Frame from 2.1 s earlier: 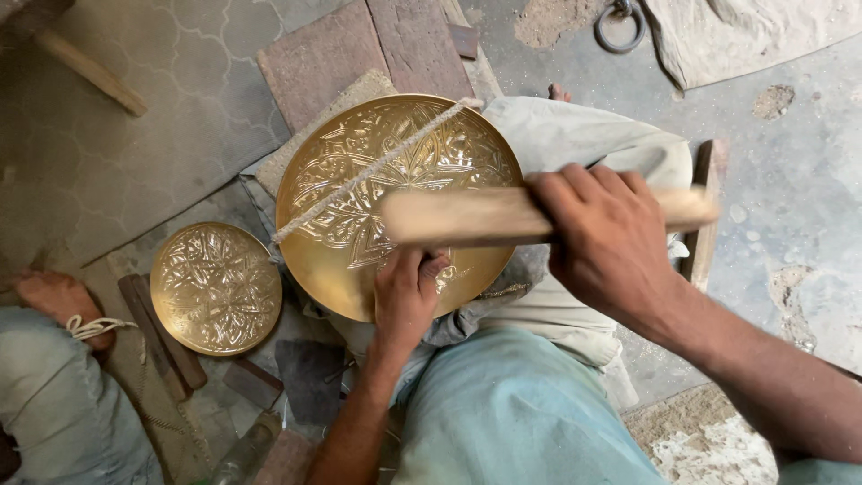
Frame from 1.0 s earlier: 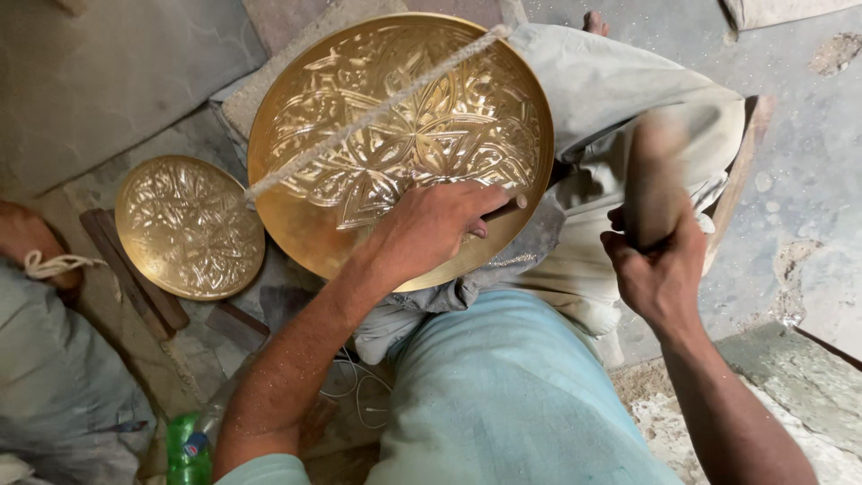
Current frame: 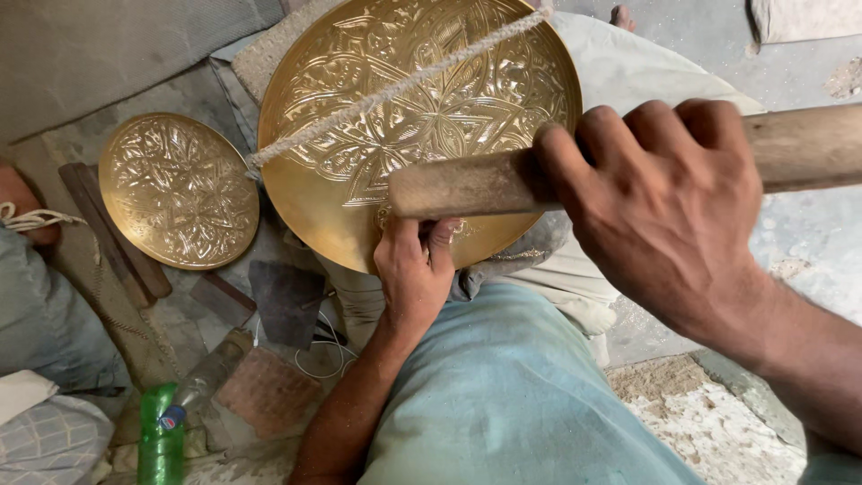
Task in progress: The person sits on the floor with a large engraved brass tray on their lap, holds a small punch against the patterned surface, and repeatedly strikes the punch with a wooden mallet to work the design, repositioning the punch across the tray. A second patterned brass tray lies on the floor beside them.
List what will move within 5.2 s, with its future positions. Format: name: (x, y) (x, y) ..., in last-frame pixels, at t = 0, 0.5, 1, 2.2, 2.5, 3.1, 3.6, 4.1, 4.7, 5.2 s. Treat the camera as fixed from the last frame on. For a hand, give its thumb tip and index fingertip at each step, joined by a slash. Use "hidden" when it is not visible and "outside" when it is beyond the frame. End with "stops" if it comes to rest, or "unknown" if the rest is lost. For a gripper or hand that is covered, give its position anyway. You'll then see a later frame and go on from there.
wooden mallet stick: (640, 164) (670, 181) (688, 176) (676, 173) (675, 178) (657, 228) (661, 242) (621, 226) (601, 204) (574, 203)
small metal punch: (424, 234) (440, 211) hidden hidden hidden hidden hidden hidden hidden hidden
small metal punch: hidden hidden hidden (270, 264) (331, 260) (502, 206) (506, 218) (481, 208) (420, 263) (428, 232)
left hand: (451, 217)/(434, 208) (444, 216)/(436, 203) (325, 272)/(316, 263) (308, 277)/(288, 278) (388, 270)/(360, 243) (488, 221)/(517, 190) (482, 217)/(512, 211) (471, 225)/(487, 202) (435, 236)/(425, 224) (439, 228)/(430, 222)
right hand: (571, 160)/(564, 135) (657, 179)/(643, 154) (640, 197)/(669, 163) (634, 189)/(672, 163) (626, 199)/(669, 176) (632, 278)/(672, 231) (626, 271)/(651, 232) (627, 235)/(648, 200) (581, 182)/(568, 143) (595, 185)/(579, 152)

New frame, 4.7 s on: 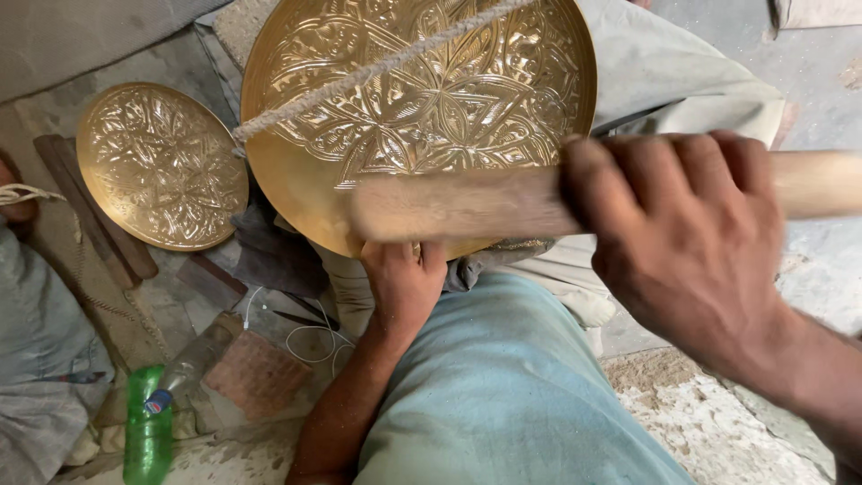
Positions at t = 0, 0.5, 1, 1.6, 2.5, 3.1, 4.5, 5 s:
wooden mallet stick: (613, 195) (582, 194) (653, 169) (618, 168) (616, 160) (609, 169) (660, 157) (631, 141)
small metal punch: (416, 251) (425, 219) (435, 183) (450, 192) (436, 194) (409, 246) (432, 192) (433, 199)
left hand: (433, 223)/(422, 210) (437, 215)/(427, 209) (456, 202)/(444, 162) (449, 206)/(453, 185) (449, 209)/(439, 185) (429, 231)/(413, 231) (449, 214)/(431, 176) (446, 214)/(429, 190)
right hand: (592, 171)/(580, 128) (606, 174)/(591, 138) (667, 217)/(679, 159) (637, 191)/(640, 135) (619, 166)/(600, 120) (531, 167)/(500, 123) (662, 166)/(629, 109) (624, 149)/(581, 104)

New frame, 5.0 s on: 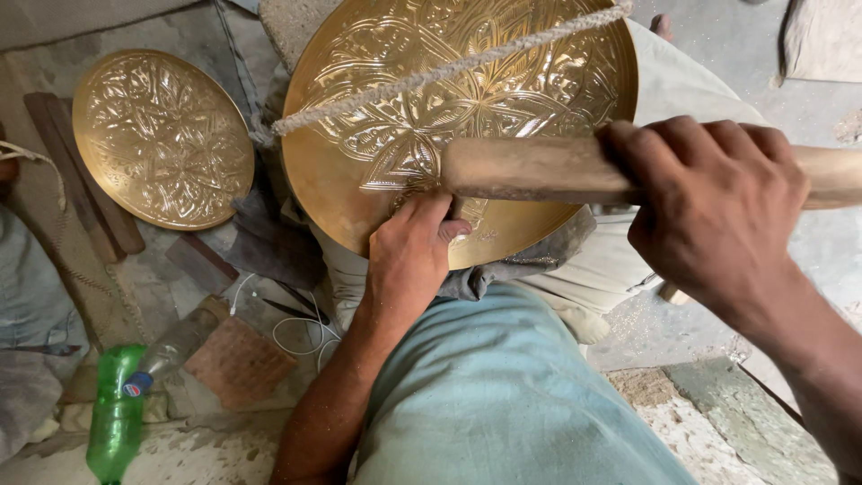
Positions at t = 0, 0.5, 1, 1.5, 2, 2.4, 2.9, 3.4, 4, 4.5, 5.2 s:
wooden mallet stick: (660, 172) (590, 152) (629, 184) (626, 186) (646, 191) (690, 208) (648, 191) (637, 182) (659, 169) (613, 159) (682, 213)
small metal punch: (453, 206) (439, 206) (424, 249) (434, 241) (475, 210) (462, 205) (436, 225) (423, 249) (441, 203) (414, 248) (482, 191)
left hand: (464, 222)/(450, 197) (462, 223)/(437, 203) (444, 241)/(425, 235) (460, 233)/(439, 219) (475, 227)/(474, 205) (470, 230)/(458, 200) (455, 229)/(431, 217) (444, 238)/(423, 230) (457, 226)/(436, 197) (437, 234)/(414, 231) (495, 210)/(491, 171)
right hand: (651, 180)/(615, 132) (611, 158)/(595, 116) (576, 188)/(539, 137) (614, 179)/(584, 140) (670, 223)/(661, 170) (681, 208)/(668, 160) (623, 184)/(598, 136) (579, 171)/(550, 126) (656, 183)/(642, 125) (549, 154)/(523, 133) (654, 240)/(682, 203)

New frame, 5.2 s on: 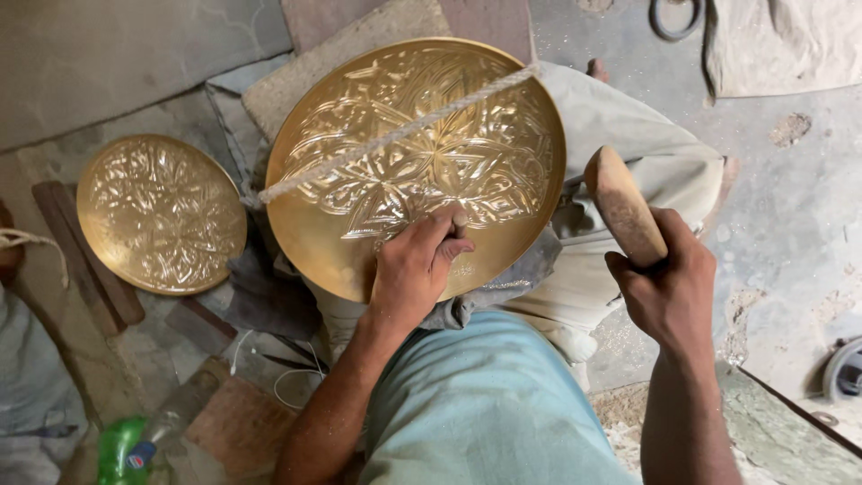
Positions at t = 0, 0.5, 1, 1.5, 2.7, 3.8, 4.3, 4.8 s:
wooden mallet stick: (636, 226) (607, 195) (596, 180) (612, 174) (623, 229) (577, 148) (622, 175) (643, 170)
small metal punch: (454, 226) (445, 238) (447, 232) (460, 230) (484, 237) (244, 240) (422, 237) (469, 223)
left hand: (468, 242)/(460, 208) (464, 243)/(453, 233) (465, 242)/(457, 232) (456, 244)/(465, 225) (468, 246)/(484, 233) (269, 240)/(248, 217) (448, 247)/(434, 228) (488, 238)/(477, 210)
right hand: (616, 253)/(635, 217) (601, 199)/(595, 166) (593, 201)/(588, 162) (616, 215)/(603, 169) (609, 286)/(616, 243) (557, 201)/(590, 173) (580, 218)/(609, 196) (630, 208)/(670, 159)

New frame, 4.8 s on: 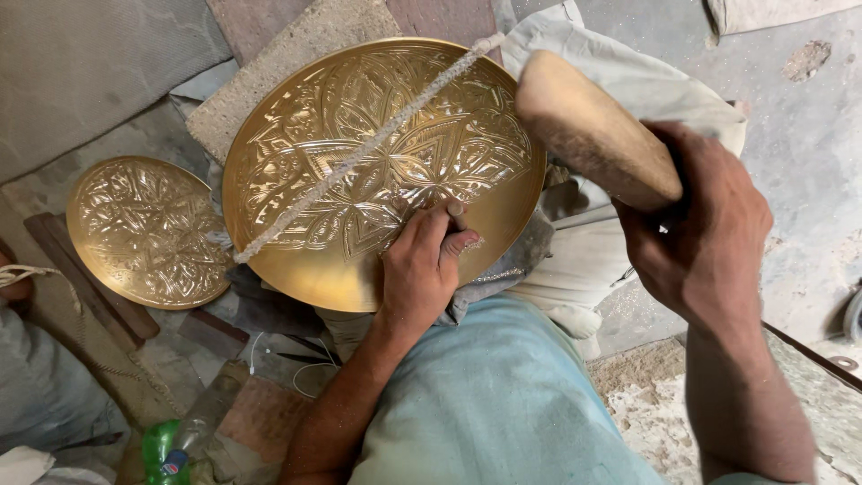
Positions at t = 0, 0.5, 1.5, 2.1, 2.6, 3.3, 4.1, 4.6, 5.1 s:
wooden mallet stick: (626, 151) (667, 171) (661, 193) (631, 156) (627, 176) (641, 199) (631, 222) (601, 204) (603, 207)
small metal punch: (451, 220) (455, 224) (462, 221) (466, 220) (475, 224) (482, 228) (466, 228) (454, 229) (460, 232)
left hand: (473, 232)/(458, 205) (475, 233)/(456, 222) (473, 236)/(464, 209) (464, 238)/(470, 210) (472, 242)/(475, 217) (475, 247)/(484, 221) (463, 248)/(463, 225) (462, 252)/(451, 233) (463, 256)/(458, 228)
right hand: (616, 191)/(654, 138) (643, 166)/(617, 128) (640, 195)/(622, 150) (644, 212)/(633, 158) (639, 229)/(632, 181) (634, 258)/(634, 208) (633, 237)/(615, 195) (619, 225)/(610, 190) (622, 241)/(615, 196)

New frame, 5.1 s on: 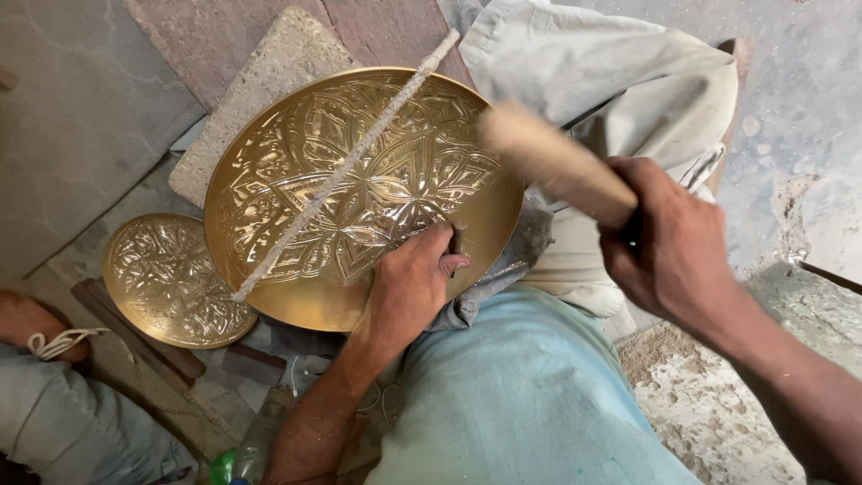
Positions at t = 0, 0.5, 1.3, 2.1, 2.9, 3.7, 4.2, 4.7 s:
wooden mallet stick: (595, 186) (617, 177) (615, 264) (608, 251) (616, 254) (599, 215) (507, 130) (576, 157)
small metal punch: (455, 236) (463, 239) (469, 251) (471, 258) (474, 270) (317, 249) (188, 47) (41, 202)
large engraved brass tray: (364, 198) (364, 198) (364, 198) (364, 198) (364, 198) (364, 198) (361, 212) (361, 222)
left hand: (463, 259)/(452, 232) (461, 262)/(460, 237) (455, 266)/(469, 242) (446, 274)/(467, 253) (449, 279)/(468, 266) (358, 244)/(344, 244) outside (14, 114)/(15, 103)
right hand: (621, 217)/(606, 172) (630, 240)/(623, 190) (618, 276)/(628, 233) (609, 287)/(612, 242) (602, 294)/(605, 254) (556, 273)/(584, 231) (482, 203)/(503, 151) (535, 230)/(567, 181)

